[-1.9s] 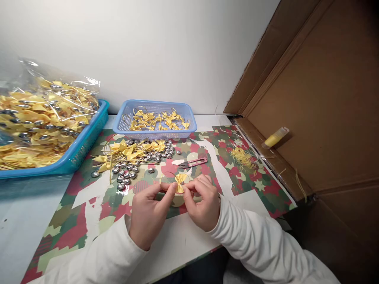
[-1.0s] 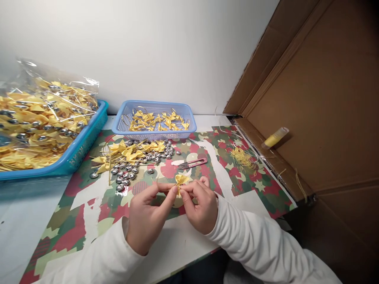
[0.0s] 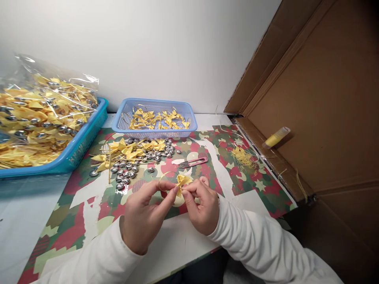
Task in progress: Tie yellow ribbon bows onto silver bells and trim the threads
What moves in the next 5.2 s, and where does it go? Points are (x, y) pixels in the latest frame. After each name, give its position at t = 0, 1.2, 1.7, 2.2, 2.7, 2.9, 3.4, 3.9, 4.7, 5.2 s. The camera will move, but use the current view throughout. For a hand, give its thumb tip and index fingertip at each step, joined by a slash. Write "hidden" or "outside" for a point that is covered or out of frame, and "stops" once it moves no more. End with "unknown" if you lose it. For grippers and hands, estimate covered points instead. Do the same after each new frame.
yellow ribbon bow with bell and thread: (182, 183) (183, 182) (182, 182) (179, 179) (179, 179) (183, 181) (181, 180) (187, 194) (189, 197) (186, 195)
left hand: (174, 188)/(172, 193) (176, 189)/(173, 192) (175, 189)/(174, 193) (174, 186)/(174, 190) (174, 185)/(171, 189) (178, 186)/(173, 190) (176, 184)/(174, 189) (181, 196)/(182, 203) (183, 199)/(182, 207) (185, 195)/(183, 198)
right hand: (187, 190)/(183, 198) (187, 189)/(183, 197) (185, 190)/(182, 194) (185, 186)/(182, 188) (181, 186)/(186, 190) (177, 196)/(181, 192) (189, 180)/(192, 188) (187, 176)/(183, 184) (194, 170)/(192, 177) (192, 173)/(192, 174)

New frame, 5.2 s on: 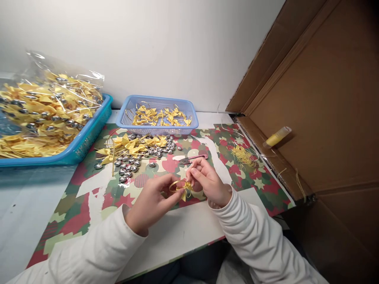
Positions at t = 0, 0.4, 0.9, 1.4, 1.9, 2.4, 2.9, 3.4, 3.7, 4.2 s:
yellow ribbon bow with bell and thread: (185, 189) (185, 187) (183, 194) (177, 187) (170, 178) (175, 180) (172, 184) (168, 179) (167, 183) (168, 183)
left hand: (185, 189)/(182, 192) (183, 187)/(183, 189) (187, 194)/(182, 197) (160, 187)/(178, 171) (166, 163)/(170, 168) (178, 175)/(179, 171) (177, 174)/(177, 178) (172, 168)/(171, 175) (169, 171)/(168, 181) (171, 172)/(170, 183)
right hand: (191, 168)/(192, 170) (191, 169)/(193, 171) (212, 156)/(213, 158) (177, 175)/(179, 177) (174, 171)/(176, 174) (175, 172)/(176, 176) (174, 171)/(178, 167) (173, 175)/(179, 185) (171, 175)/(171, 172) (171, 173)/(174, 177)

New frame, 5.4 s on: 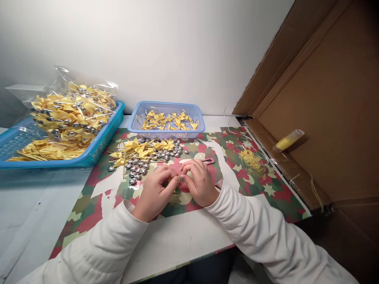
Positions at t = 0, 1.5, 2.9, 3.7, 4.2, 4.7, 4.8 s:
yellow ribbon bow with bell and thread: hidden (170, 183) (171, 194) (169, 197) (172, 193) (176, 189) (179, 186)
left hand: (179, 176)/(176, 187) (180, 176)/(175, 187) (175, 180)/(170, 193) (176, 182)/(167, 192) (174, 181)/(168, 191) (179, 175)/(176, 190) (175, 172)/(180, 186)
right hand: (183, 173)/(182, 177) (185, 173)/(183, 179) (178, 182)/(183, 184) (182, 184)/(183, 188) (181, 183)/(184, 187) (179, 179)/(182, 178) (178, 177)/(182, 178)

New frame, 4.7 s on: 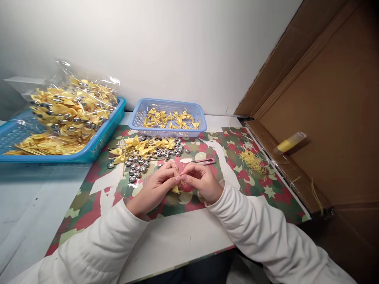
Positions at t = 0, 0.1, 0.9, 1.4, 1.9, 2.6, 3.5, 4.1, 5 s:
yellow ribbon bow with bell and thread: (176, 189) (179, 186) (184, 189) (184, 183) (183, 182) (183, 184) (180, 182) (179, 189) (176, 188)
left hand: (179, 174)/(176, 189) (176, 171)/(180, 186) (184, 182)/(189, 184) (183, 196)/(185, 196) (185, 188)/(182, 192) (186, 185)/(183, 183) (188, 183)/(190, 177) (187, 175)/(189, 179) (184, 173)/(181, 187)
right hand: (180, 178)/(182, 177) (179, 176)/(182, 177) (187, 181)/(190, 185) (194, 170)/(197, 172) (194, 169)/(197, 170) (194, 168)/(198, 169) (192, 171)/(195, 173) (181, 193)/(187, 185) (176, 190)/(179, 190)

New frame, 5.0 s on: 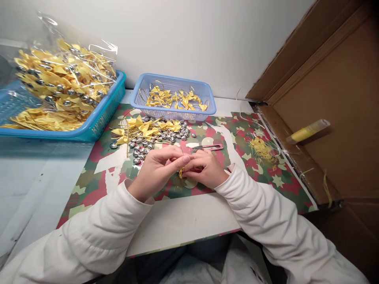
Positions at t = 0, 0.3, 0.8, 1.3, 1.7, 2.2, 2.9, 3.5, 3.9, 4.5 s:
yellow ribbon bow with bell and thread: (182, 172) (182, 172) (182, 170) (183, 166) (184, 170) (173, 166) (171, 168) (170, 167) (171, 168) (173, 176)
pink thread snips: (208, 148) (208, 148) (208, 148) (208, 148) (208, 148) (205, 150) (191, 163) (186, 163) (199, 163) (187, 165)
left hand: (191, 157)/(187, 172) (191, 157)/(185, 173) (190, 156)/(187, 168) (176, 146)/(175, 153) (168, 136)/(166, 141) (159, 130)/(160, 138) (154, 132)/(159, 137) (155, 131)/(161, 137) (156, 129)/(159, 136) (160, 131)/(161, 142)
right hand: (180, 174)/(183, 175) (182, 171)/(183, 174) (183, 170)/(185, 173) (183, 167)/(185, 171) (186, 167)/(186, 171) (197, 156)/(194, 152) (193, 163)/(194, 162) (184, 166)/(188, 166) (179, 170)/(186, 164) (177, 172)/(175, 173)

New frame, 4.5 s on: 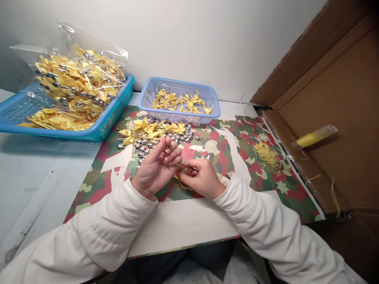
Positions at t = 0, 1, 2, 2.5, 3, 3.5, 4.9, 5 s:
yellow ribbon bow with bell and thread: (178, 177) (178, 171) (177, 172) (177, 172) (183, 171) (195, 160) stops
pink thread snips: (191, 167) (193, 169) (202, 154) (207, 153) stops
left hand: (166, 133)/(167, 144) (165, 133)/(168, 141) (175, 157)/(169, 166) (177, 157)/(178, 155) (181, 168)/(175, 172) (186, 163)/(188, 162) (186, 168)/(187, 170) (189, 170)/(191, 171)
right hand: (181, 174)/(178, 175) (185, 172)/(197, 176) (195, 156)/(200, 152) (179, 182)/(183, 175) (187, 167)/(189, 172) (193, 168)/(195, 171) (197, 168)/(197, 173) (199, 167)/(199, 174)

